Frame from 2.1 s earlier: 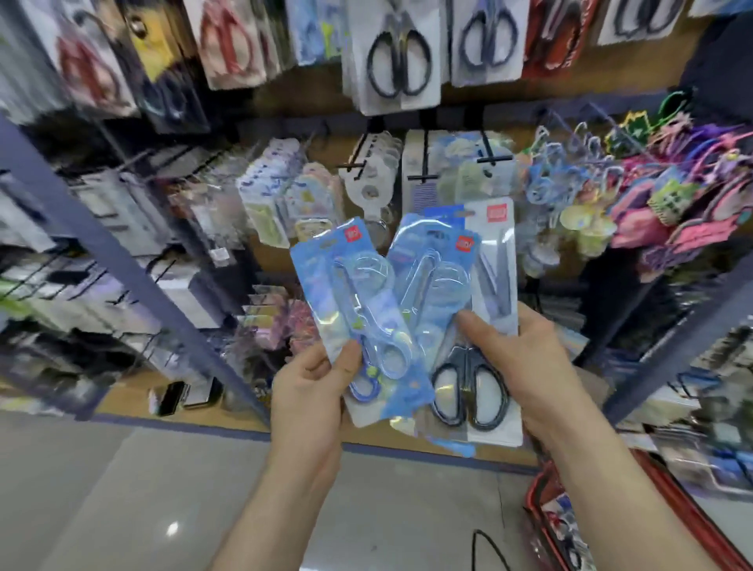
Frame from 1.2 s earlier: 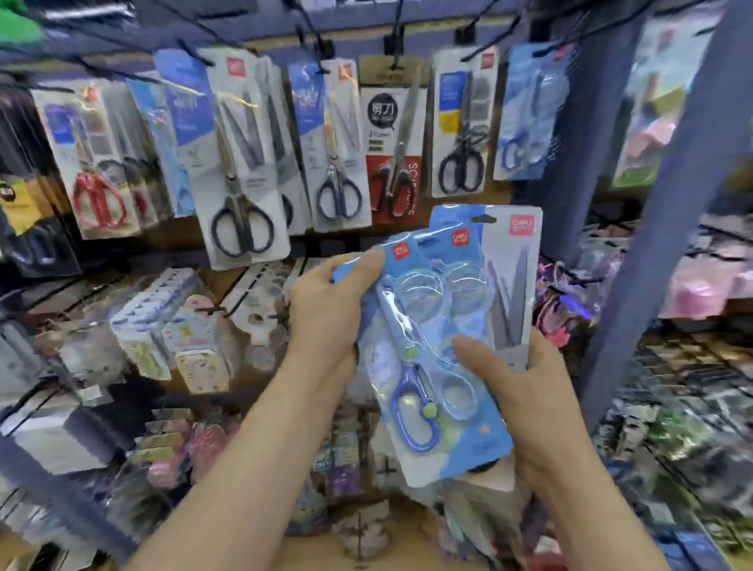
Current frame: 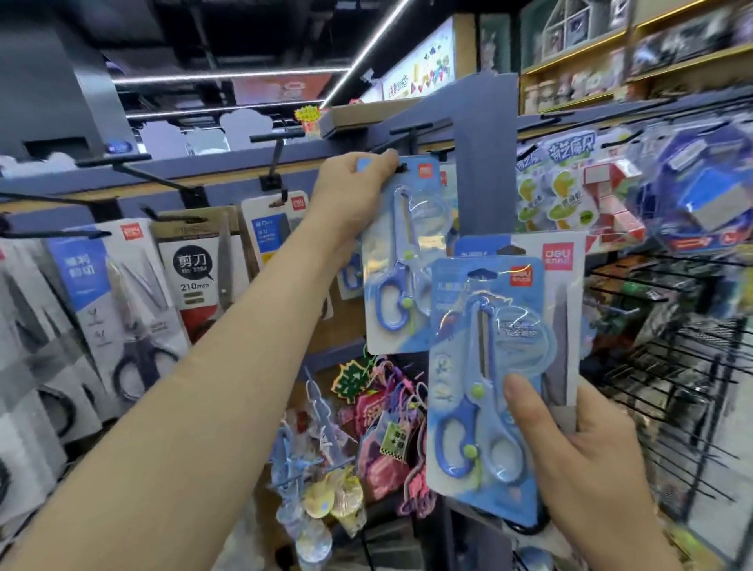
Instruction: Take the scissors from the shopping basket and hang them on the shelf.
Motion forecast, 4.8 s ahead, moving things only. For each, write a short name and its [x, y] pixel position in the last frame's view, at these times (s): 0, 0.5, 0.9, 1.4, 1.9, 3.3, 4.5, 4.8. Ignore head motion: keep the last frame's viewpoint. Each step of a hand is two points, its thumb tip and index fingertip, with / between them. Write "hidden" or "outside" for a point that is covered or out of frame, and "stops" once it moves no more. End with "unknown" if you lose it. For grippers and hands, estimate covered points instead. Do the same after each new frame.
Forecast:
blue children's scissors pack: [406, 253] [378, 251] [356, 239] [356, 239] [356, 239] hidden hidden hidden
blue children's scissors pack: [488, 383] [454, 375] [431, 366] [408, 303] [419, 259] [360, 243] [361, 199] hidden
blue children's scissors pack: hidden hidden hidden hidden [446, 502] [514, 325] [388, 317] [396, 262]
large black scissors in white and blue pack: [560, 347] [512, 341] [484, 339] [470, 371] [467, 369] [456, 356] [470, 415] [452, 395]
left hand: [402, 150]/[401, 172] [356, 246]/[349, 227] [331, 238]/[342, 229] [388, 203]/[389, 205] [402, 162]/[402, 169] [337, 259]/[343, 236] [389, 228]/[372, 225] [400, 166]/[400, 166]
right hand: [514, 388]/[498, 373] [477, 364]/[459, 373] [453, 355]/[432, 342] [481, 348]/[460, 356] [484, 340]/[464, 342] [461, 360]/[449, 345] [466, 372]/[444, 381] [426, 359]/[432, 369]

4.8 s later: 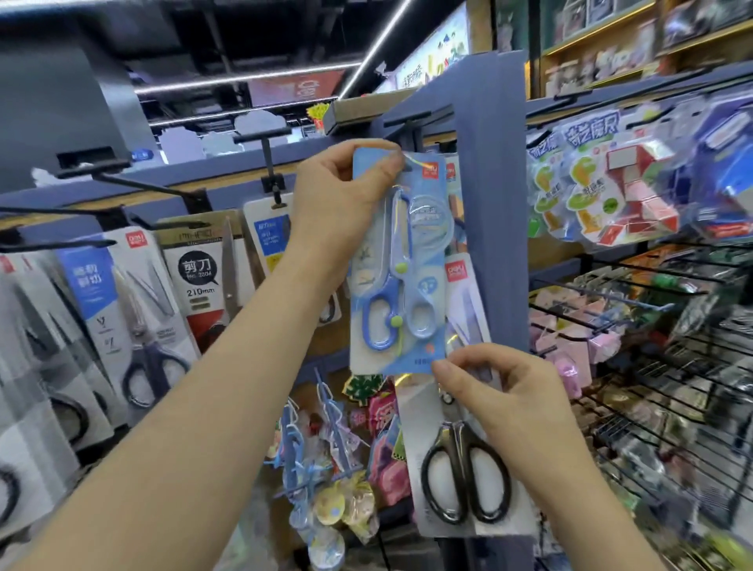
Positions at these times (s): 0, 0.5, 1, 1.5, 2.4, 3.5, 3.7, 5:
blue children's scissors pack: [400, 261] [404, 264] [371, 248] stops
large black scissors in white and blue pack: [459, 406] [452, 399] [464, 405] [451, 412] outside outside outside hidden
left hand: [399, 160]/[399, 159] [387, 161]/[393, 169] [343, 244]/[339, 218] [351, 262]/[365, 264] outside outside outside outside
right hand: [430, 366]/[437, 377] [428, 368]/[447, 376] [456, 387]/[452, 373] [458, 396]/[462, 334] outside outside outside/[44, 389] outside

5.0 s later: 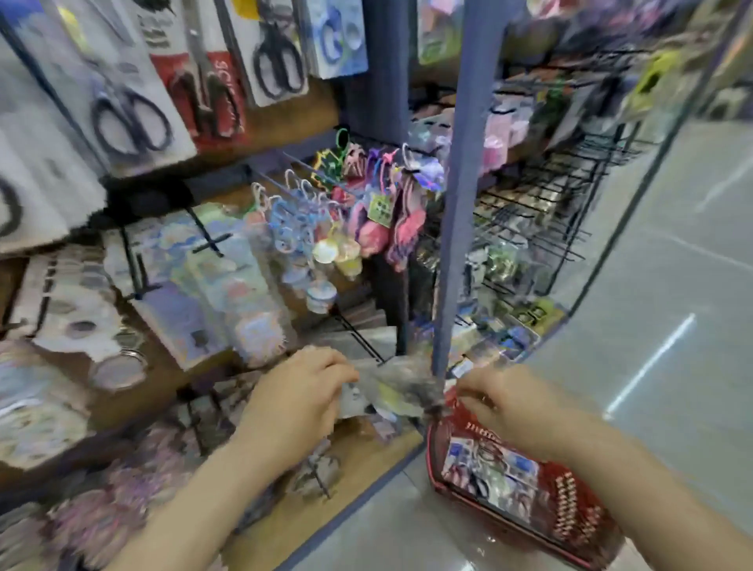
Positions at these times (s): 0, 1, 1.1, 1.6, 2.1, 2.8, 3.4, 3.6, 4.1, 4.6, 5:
black scissors pack with yellow label: hidden [493, 480] [493, 480] [501, 474] [511, 466] [563, 396] [620, 332] [600, 310] [528, 287] [426, 259] [415, 181]
black scissors pack with yellow label: hidden hidden hidden hidden hidden hidden hidden hidden [547, 220] [485, 210] [489, 141]
red-handled scissors pack: hidden [522, 495] [522, 495] [520, 488] [544, 472] [599, 399] [656, 315] [671, 292] [632, 256] [531, 203] [537, 120]
red-handled scissors pack: hidden hidden hidden hidden hidden hidden hidden hidden hidden [559, 182] [568, 98]
left hand: [328, 390]/[350, 383] [487, 479]/[496, 477] [485, 489]/[503, 484] [474, 478]/[486, 485] [508, 449]/[495, 443] [559, 401]/[577, 380] [616, 316]/[576, 282] [608, 326]/[561, 319] [510, 307]/[512, 293] [396, 268]/[399, 249] [398, 116]/[383, 104]
right hand: [459, 395]/[461, 399] [538, 502]/[539, 497] [529, 506]/[534, 503] [516, 494]/[525, 494] [543, 492]/[551, 454] [599, 424]/[586, 408] [654, 358]/[631, 359] [655, 335]/[628, 335] [635, 282]/[587, 318] [496, 260]/[492, 282] [480, 162]/[471, 199]

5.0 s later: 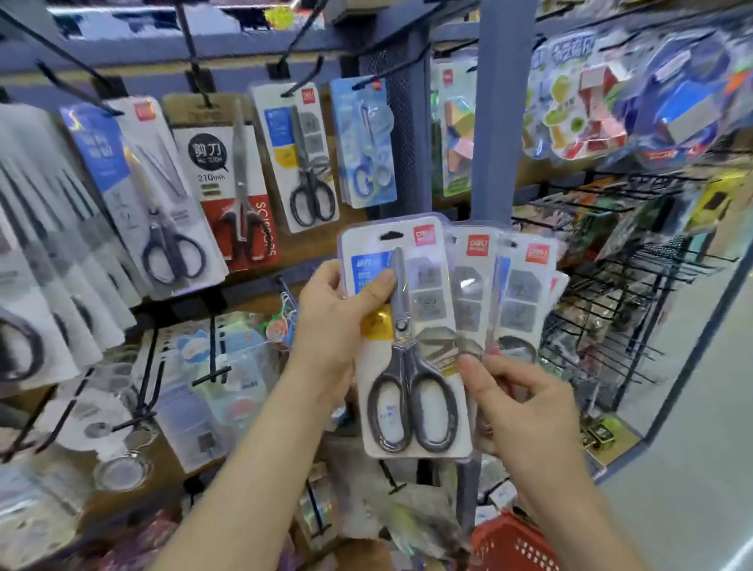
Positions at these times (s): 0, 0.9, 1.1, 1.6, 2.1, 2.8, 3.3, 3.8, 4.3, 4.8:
black scissors pack with yellow label: [404, 338] [340, 177] [327, 175] [308, 163] [312, 113] hidden hidden hidden hidden hidden
black scissors pack with yellow label: [473, 318] [442, 259] [449, 248] [421, 242] [390, 244] [359, 177] [351, 172] [348, 168] [302, 161] [304, 144]
red-handled scissors pack: [521, 308] [501, 211] [516, 203] [486, 193] [453, 190] [432, 172] [423, 173] [419, 174] [423, 216] [407, 232]
red-handled scissors pack: [557, 288] [551, 172] [570, 161] [531, 158] [476, 172] hidden hidden hidden [383, 259] [376, 272]
left hand: [388, 277]/[376, 265] [304, 65]/[293, 68] [305, 79]/[261, 50] [285, 149]/[268, 104] [281, 103]/[300, 117] [346, 54]/[334, 48] [339, 49]/[332, 61] [326, 174]/[287, 101] [292, 169]/[263, 125] [350, 151]/[366, 162]
right hand: [458, 346]/[457, 370] [449, 266]/[460, 261] [468, 255]/[476, 253] [434, 243]/[452, 250] [424, 237]/[408, 250] [412, 198]/[394, 222] [408, 190]/[378, 220] [400, 190]/[381, 220] [410, 248]/[433, 173] [407, 262]/[414, 193]

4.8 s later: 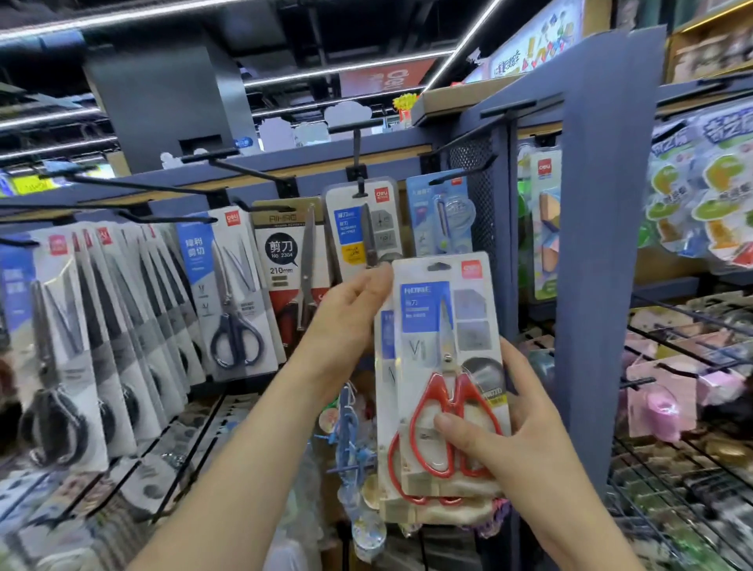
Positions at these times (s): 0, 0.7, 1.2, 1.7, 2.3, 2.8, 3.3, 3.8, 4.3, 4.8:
red-handled scissors pack: [449, 374] [355, 389] [156, 491] outside outside outside outside outside hidden hidden
red-handled scissors pack: [394, 430] [408, 457] [244, 527] outside outside outside outside outside outside outside
left hand: [394, 268]/[416, 277] [296, 291]/[311, 287] [9, 411]/[17, 398] outside outside outside outside outside outside outside
right hand: [434, 428]/[465, 325] [398, 519]/[382, 409] outside/[223, 563] outside outside outside outside outside outside outside

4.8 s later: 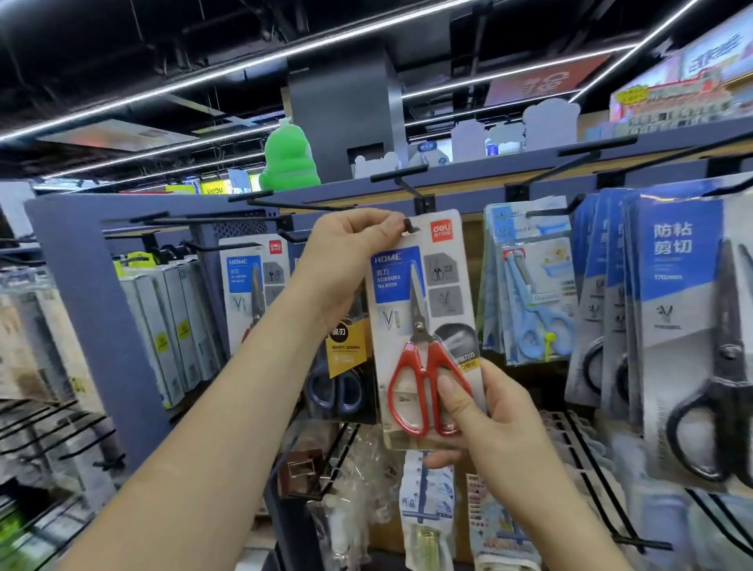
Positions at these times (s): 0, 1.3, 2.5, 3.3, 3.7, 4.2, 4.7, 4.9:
red-handled scissors pack: [424, 332] [415, 306] hidden hidden hidden hidden hidden hidden
left hand: [398, 216]/[408, 224] [400, 345]/[382, 286] unknown
right hand: [438, 378]/[430, 379] [425, 371]/[467, 326] unknown

